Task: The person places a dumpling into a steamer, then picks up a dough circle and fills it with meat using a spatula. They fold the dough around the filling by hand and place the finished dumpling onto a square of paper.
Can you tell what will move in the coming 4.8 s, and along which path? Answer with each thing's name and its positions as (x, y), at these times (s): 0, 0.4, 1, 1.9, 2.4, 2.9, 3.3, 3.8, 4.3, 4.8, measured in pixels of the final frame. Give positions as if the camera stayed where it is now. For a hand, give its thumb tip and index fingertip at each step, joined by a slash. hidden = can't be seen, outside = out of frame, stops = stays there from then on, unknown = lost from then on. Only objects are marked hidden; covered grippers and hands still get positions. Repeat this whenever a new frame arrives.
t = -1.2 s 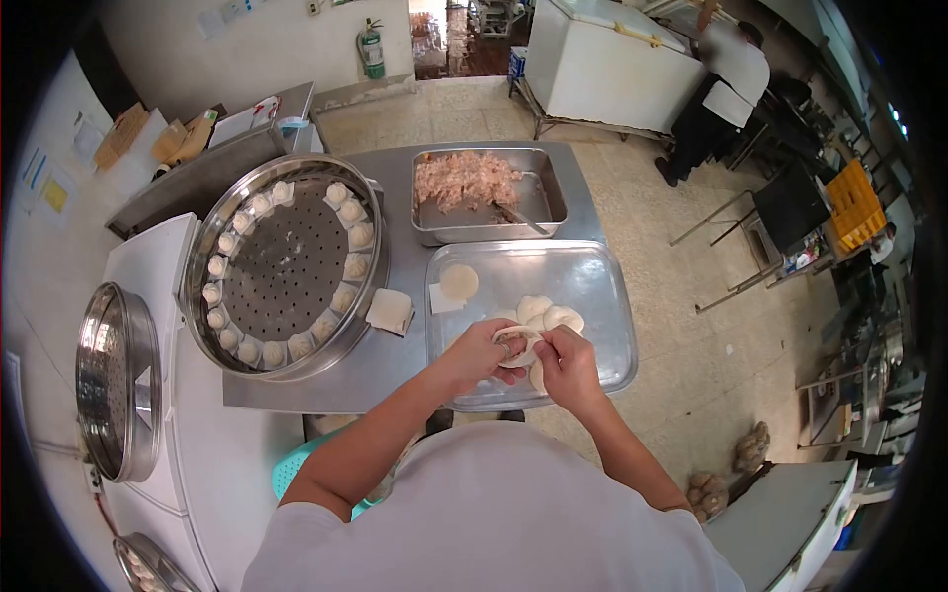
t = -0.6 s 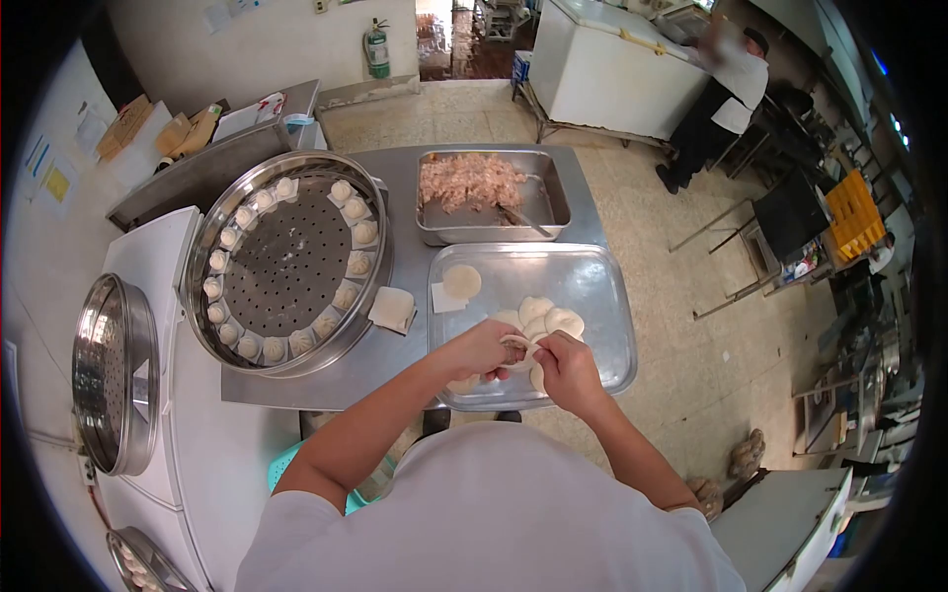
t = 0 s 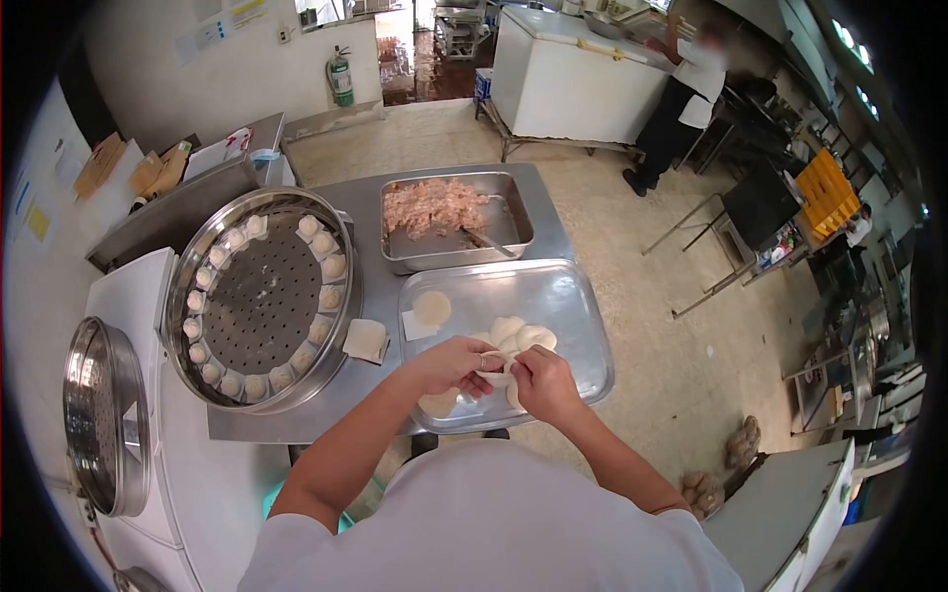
meat-filled dumpling: (496, 367) (491, 367) (485, 341) (464, 346) (463, 349) (477, 356) stops
left hand: (500, 365)/(505, 364) (489, 369)/(497, 366) (460, 309)/(492, 332) (458, 336)/(476, 328) (450, 322)/(466, 326) (465, 326)/(472, 342) (454, 322)/(472, 336) (453, 316)/(479, 344) (460, 312)/(480, 348) (456, 305)/(474, 339)
right hand: (517, 367)/(520, 369) (506, 370)/(510, 371) (500, 342)/(498, 346) (479, 345)/(483, 344) (474, 343)/(476, 343) (482, 356)/(487, 356) (486, 358)/(488, 351) (489, 355)/(490, 348) (493, 353)/(494, 346) (490, 347)/(488, 345)

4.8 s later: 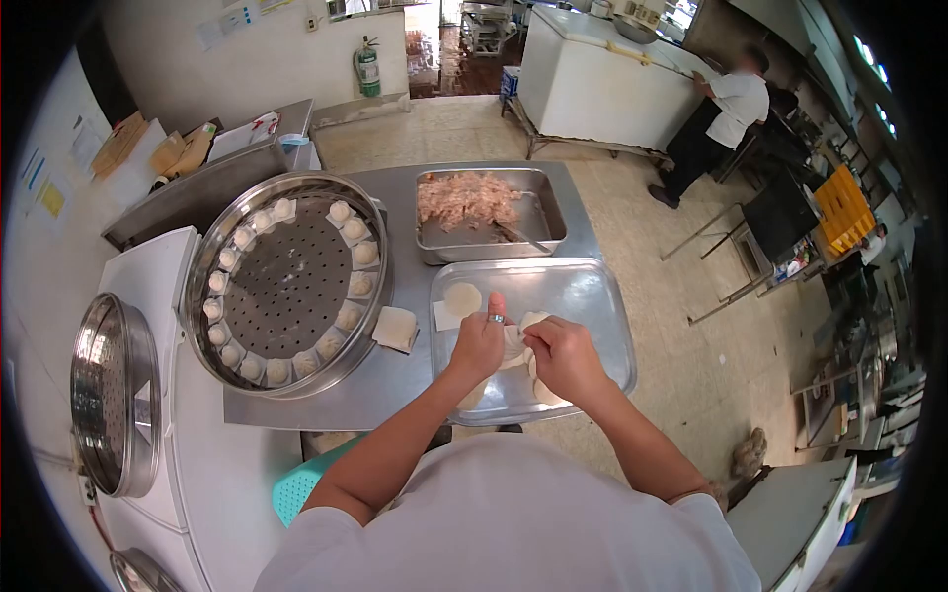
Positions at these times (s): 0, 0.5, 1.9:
left hand: (498, 296)/(511, 331) (488, 294)/(515, 322) (474, 275)/(515, 322)

